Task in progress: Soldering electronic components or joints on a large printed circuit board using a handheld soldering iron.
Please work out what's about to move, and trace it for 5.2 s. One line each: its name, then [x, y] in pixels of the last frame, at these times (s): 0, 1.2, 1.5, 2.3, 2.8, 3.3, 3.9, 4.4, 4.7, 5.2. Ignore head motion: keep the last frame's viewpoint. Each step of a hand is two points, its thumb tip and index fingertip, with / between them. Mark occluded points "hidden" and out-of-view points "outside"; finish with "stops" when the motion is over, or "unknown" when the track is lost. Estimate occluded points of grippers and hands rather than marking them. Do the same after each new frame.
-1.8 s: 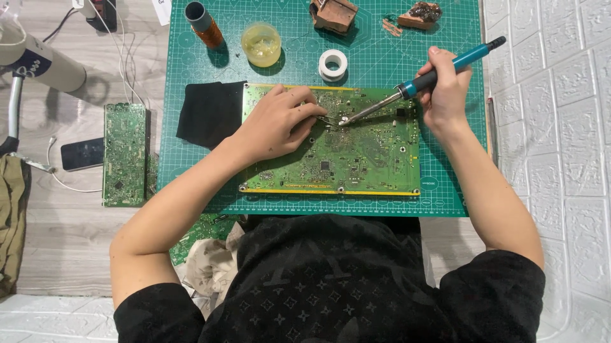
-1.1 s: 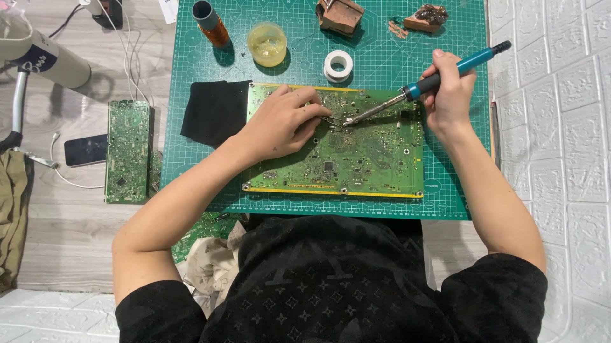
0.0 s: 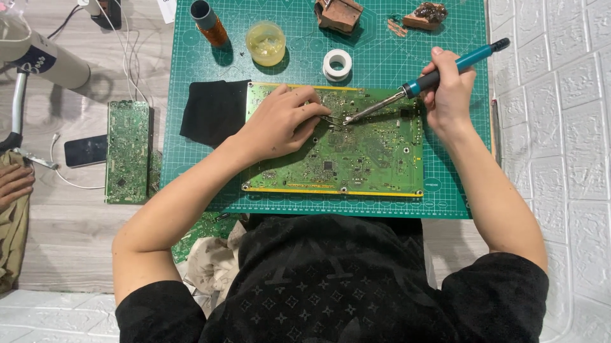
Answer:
teal and black soldering iron: [417, 87] [424, 82] [427, 83] [426, 83] [426, 82] [427, 80] [426, 83] [424, 84] [429, 80] [429, 82]
right hand: [439, 50]/[432, 71] [447, 45]/[441, 65] [456, 45]/[446, 66] [452, 43]/[443, 65] [452, 43]/[442, 65] [456, 42]/[445, 64] [453, 44]/[443, 67] [448, 45]/[440, 67] [456, 43]/[448, 57] [454, 43]/[446, 58]

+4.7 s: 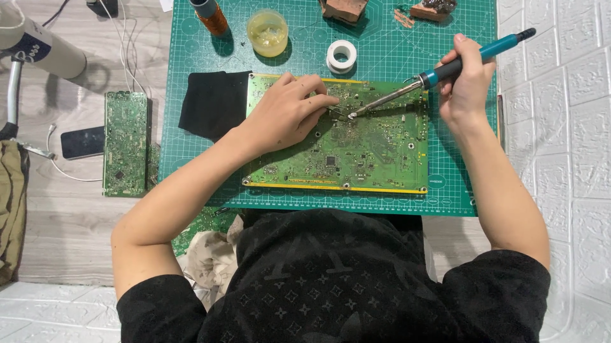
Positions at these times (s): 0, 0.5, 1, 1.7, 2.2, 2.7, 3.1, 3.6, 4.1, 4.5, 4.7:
metal tweezers: [337, 107] [337, 107] [337, 106] [328, 84] [325, 87] [323, 93] stops
left hand: [320, 109]/[333, 101] [320, 109]/[333, 102] [319, 109]/[333, 101] [307, 90]/[321, 86] [307, 89]/[322, 86] [308, 94]/[322, 84] [308, 94]/[322, 82] [308, 93]/[322, 84] [307, 94]/[321, 82] [309, 94]/[322, 84] [312, 97]/[320, 87]
right hand: [464, 38]/[456, 53] [463, 38]/[454, 53] [466, 37]/[456, 57] [460, 35]/[445, 62] [464, 33]/[450, 59] [467, 33]/[462, 53] [468, 32]/[460, 54] [468, 31]/[459, 54] [466, 32]/[457, 54] [466, 30]/[459, 52] [481, 26]/[462, 52]

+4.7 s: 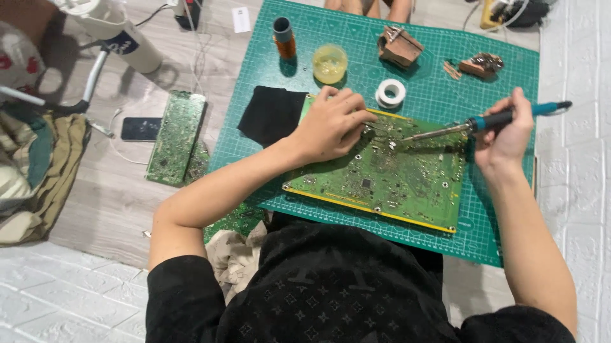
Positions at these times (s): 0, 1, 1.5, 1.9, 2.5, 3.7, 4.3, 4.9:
teal and black soldering iron: [483, 123] [496, 124] [494, 122] [495, 123] [521, 115] [482, 126] stops
metal tweezers: [372, 125] [369, 127] [367, 127] [371, 126] [388, 124] [390, 137] stops
left hand: [361, 123]/[372, 117] [355, 130]/[364, 119] [353, 128]/[362, 118] [355, 130]/[364, 119] [375, 124]/[386, 116] [378, 136]/[387, 131] [380, 133]/[389, 128] [375, 133]/[389, 128]
right hand: [524, 92]/[504, 112] [523, 104]/[516, 115] [513, 107]/[513, 114] [530, 91]/[518, 110] [569, 91]/[548, 112] [518, 98]/[504, 116] stops

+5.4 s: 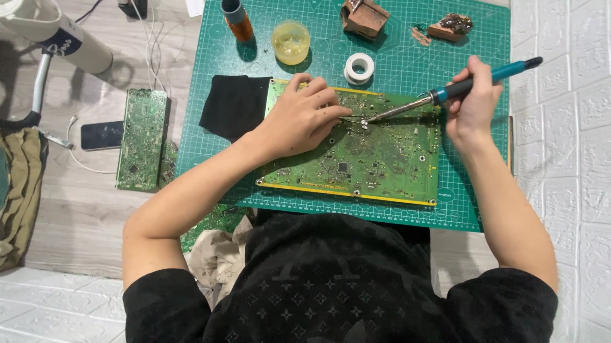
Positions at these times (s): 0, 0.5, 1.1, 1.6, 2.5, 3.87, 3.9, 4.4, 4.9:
right hand: [478, 60]/[465, 81] [478, 59]/[469, 79] [477, 63]/[466, 82] [475, 64]/[464, 85] [477, 63]/[465, 85] [490, 61]/[479, 79] [491, 61]/[480, 77] [487, 61]/[475, 77] [487, 59]/[476, 74]

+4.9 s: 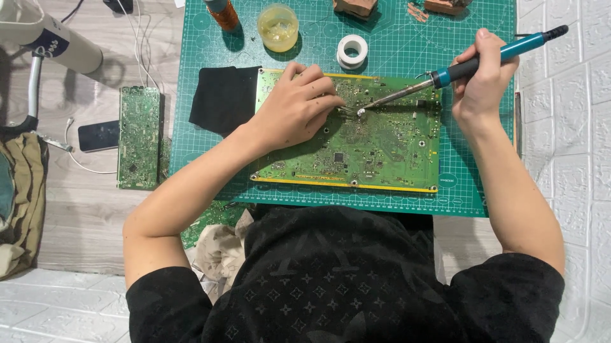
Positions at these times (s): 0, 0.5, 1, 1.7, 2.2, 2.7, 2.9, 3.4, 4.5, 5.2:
teal and black soldering iron: [449, 75] [451, 73] [451, 74] [452, 73] [452, 68] [453, 68] [456, 66] [456, 66] [455, 63] [451, 72]

